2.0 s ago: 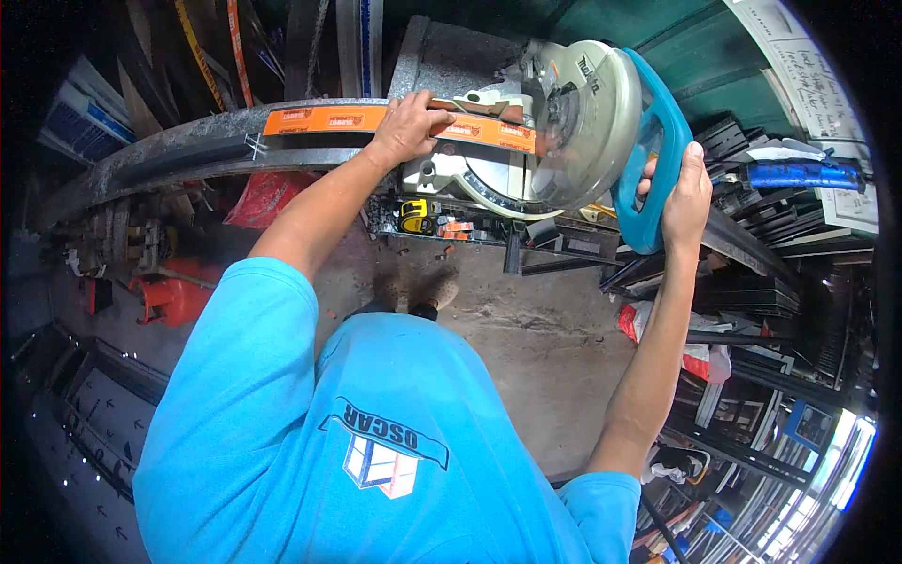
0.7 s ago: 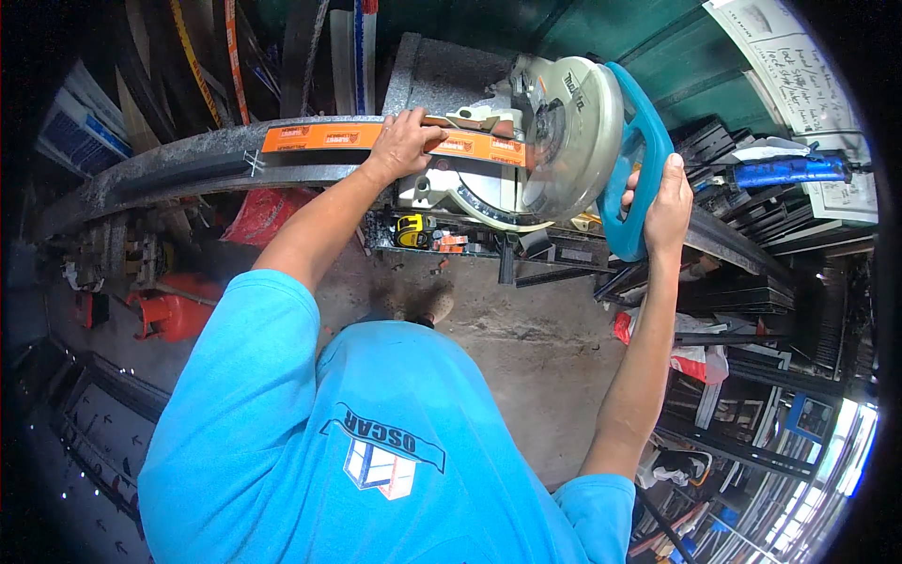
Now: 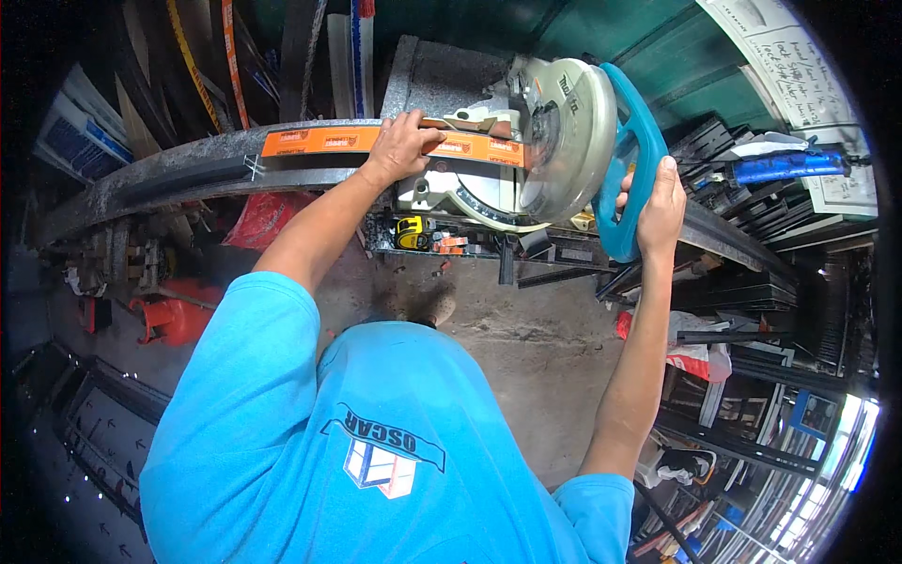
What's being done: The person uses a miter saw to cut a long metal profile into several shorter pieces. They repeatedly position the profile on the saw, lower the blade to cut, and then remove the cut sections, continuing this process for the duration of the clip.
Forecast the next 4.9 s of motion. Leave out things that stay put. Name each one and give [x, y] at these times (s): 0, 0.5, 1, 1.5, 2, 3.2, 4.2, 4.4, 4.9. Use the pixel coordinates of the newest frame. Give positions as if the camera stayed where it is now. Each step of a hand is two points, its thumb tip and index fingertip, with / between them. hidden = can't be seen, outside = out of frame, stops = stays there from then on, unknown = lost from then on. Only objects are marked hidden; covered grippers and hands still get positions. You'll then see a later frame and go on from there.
dark metal profile with orange film: [395, 142] [393, 141] [397, 142] [375, 161] [300, 68] [395, 143] [400, 136] stops
miter saw head with teal handle: [576, 145] [576, 145] [589, 132] [597, 121] [592, 117] [594, 92] [567, 83] stops
left hand: [426, 155]/[441, 135] [425, 152]/[441, 136] [424, 156]/[440, 135] [379, 175]/[397, 156] [261, 40]/[288, 24] [396, 158]/[425, 130] [392, 147]/[419, 123] stops
right hand: [672, 157]/[637, 170] [670, 158]/[636, 171] [685, 116]/[651, 136] [683, 72]/[649, 104] [688, 76]/[654, 103] [678, 22]/[660, 36] [644, 21]/[637, 22] stops

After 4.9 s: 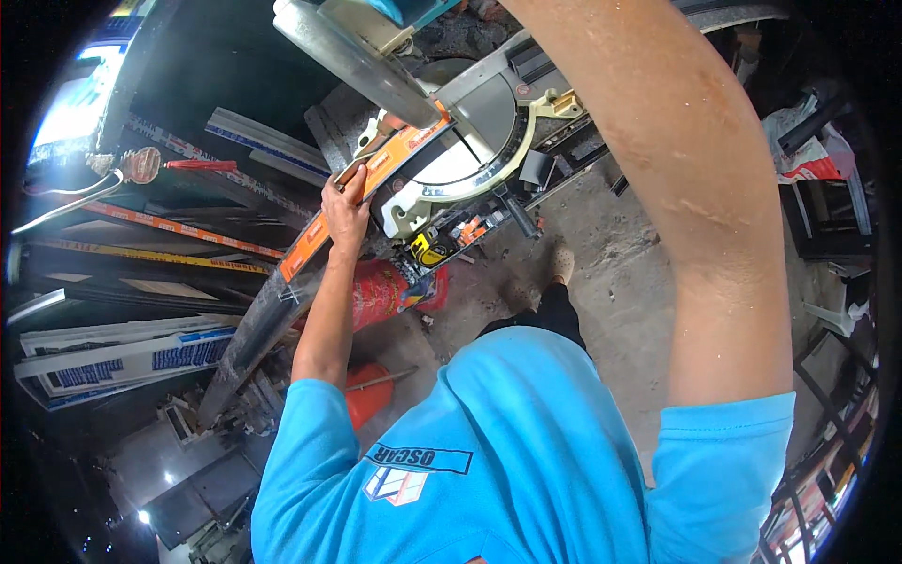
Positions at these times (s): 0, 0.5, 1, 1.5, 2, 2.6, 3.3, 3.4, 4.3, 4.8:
miter saw head with teal handle: [369, 42] [370, 44] [368, 47] [369, 47] [366, 48] [365, 45] [400, 55] [400, 53] [414, 70] [415, 69]
left hand: [365, 195]/[362, 164] [368, 197]/[361, 166] [370, 196]/[363, 164] [370, 196]/[364, 164] [366, 196]/[362, 164] [369, 194]/[363, 164] [370, 195]/[366, 162] [374, 192]/[371, 158] [378, 188]/[378, 156] [378, 187]/[379, 156]
right hand: outside outside outside outside outside outside outside outside outside/[473, 16] outside/[480, 20]

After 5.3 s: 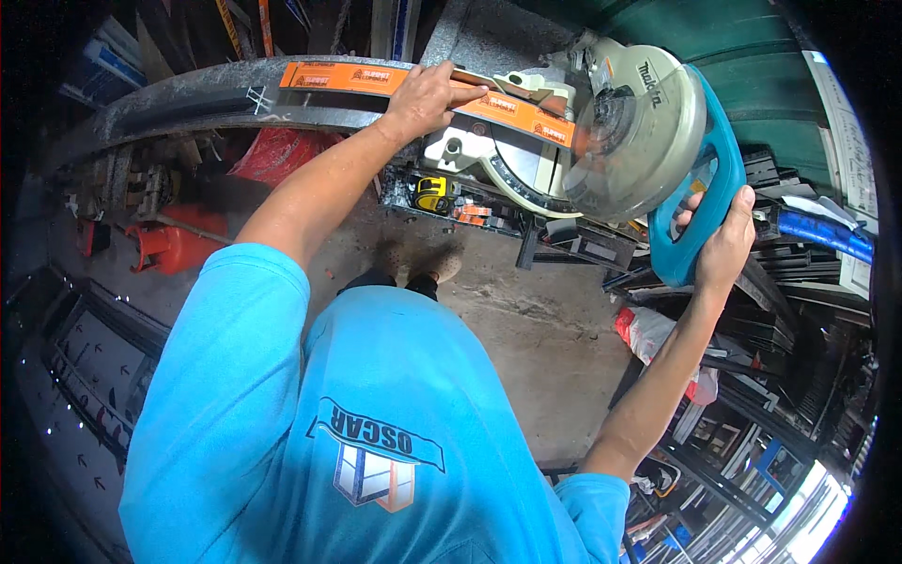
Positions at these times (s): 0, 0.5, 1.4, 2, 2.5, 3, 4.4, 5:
dark metal profile with orange film: [431, 90] [432, 90] [430, 90] [430, 90] [432, 90] [431, 92] [483, 220] [534, 240]
miter saw head with teal handle: [644, 137] [644, 137] [642, 138] [642, 139] [641, 141] [672, 119] [706, 87] [704, 93]
left hand: [450, 104]/[487, 91] [449, 103]/[487, 90] [447, 108]/[484, 92] [446, 107]/[485, 91] [453, 104]/[489, 92] [458, 109]/[488, 92] [500, 207]/[483, 199] [556, 207]/[546, 207]
right hand: [752, 189]/[705, 194] [751, 191]/[706, 192] [744, 192]/[704, 191] [740, 196]/[699, 194] [738, 197]/[701, 197] [784, 122]/[742, 139] [642, 148]/[705, 86] [691, 104]/[724, 80]

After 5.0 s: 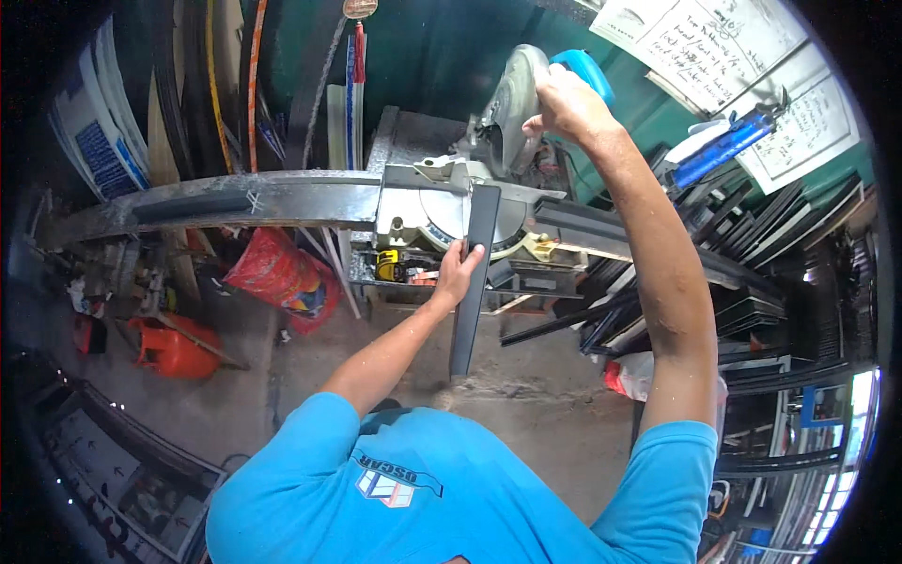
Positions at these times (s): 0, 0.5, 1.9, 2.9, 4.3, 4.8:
dark metal profile with orange film: [474, 279] [481, 291] [478, 304] stops
miter saw head with teal handle: [533, 104] [528, 104] [535, 115] [532, 142] [529, 146] [529, 149]
left hand: [481, 245]/[476, 251] [487, 252]/[483, 262] [486, 265]/[477, 278] stops
right hand: [528, 117]/[543, 88] [542, 101]/[549, 59] [533, 104]/[576, 68] [528, 136]/[578, 96] [520, 145]/[573, 101] [520, 151]/[572, 107]

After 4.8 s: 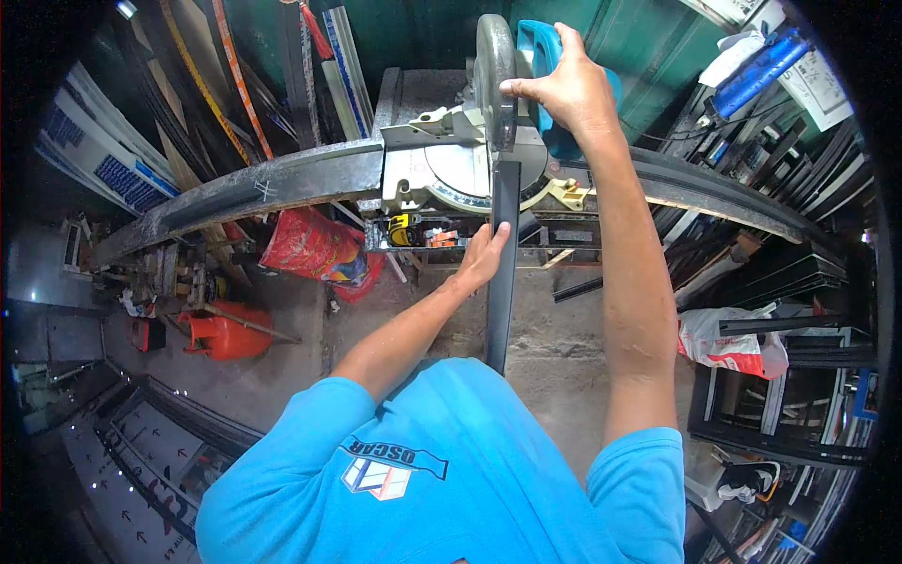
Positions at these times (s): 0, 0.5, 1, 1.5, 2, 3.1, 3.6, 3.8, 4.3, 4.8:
dark metal profile with orange film: [502, 265] [502, 265] [501, 265] [501, 265] [501, 265] [503, 264] [405, 264] [358, 285] [337, 258] [421, 273]
miter saw head with teal handle: [517, 85] [518, 87] [518, 89] [518, 92] [518, 92] [516, 64] [522, 69] [518, 75] [515, 64] [520, 40]
left hand: [504, 223]/[501, 241] [503, 222]/[499, 242] [504, 223]/[499, 238] [503, 222]/[498, 237] [502, 222]/[499, 238] [504, 222]/[499, 241] [420, 242]/[408, 237] [394, 279]/[378, 260] [344, 244]/[329, 234] [312, 245]/[353, 250]
right hand: [504, 88]/[562, 29] [504, 93]/[560, 33] [503, 98]/[561, 37] [502, 101]/[560, 41] [502, 102]/[559, 42] [507, 57]/[557, 6] [512, 58]/[562, 6] [508, 71]/[561, 16] [542, 64]/[567, 8] [474, 324]/[481, 261]

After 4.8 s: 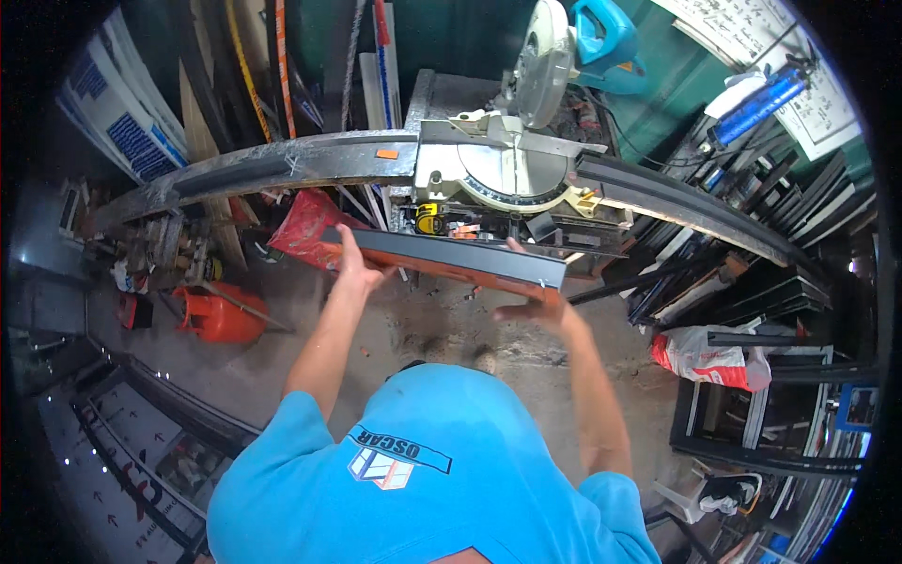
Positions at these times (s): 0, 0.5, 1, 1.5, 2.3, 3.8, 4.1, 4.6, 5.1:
dark metal profile with orange film: [445, 258] [485, 243] [505, 239] [519, 243] [517, 253] stops
miter saw head with teal handle: [558, 59] [558, 59] [558, 59] [559, 52] [556, 48] [556, 66] [554, 75] stops
left hand: [335, 224]/[372, 235] [496, 277]/[482, 237] [507, 215]/[508, 218] [521, 205]/[517, 225] [520, 213]/[512, 237] stops
right hand: [498, 306]/[509, 248] [466, 244]/[497, 228] [528, 132]/[550, 84] [556, 64]/[565, 32] [552, 12]/[567, 14] [559, 45]/[600, 23] [555, 56]/[599, 34] stops

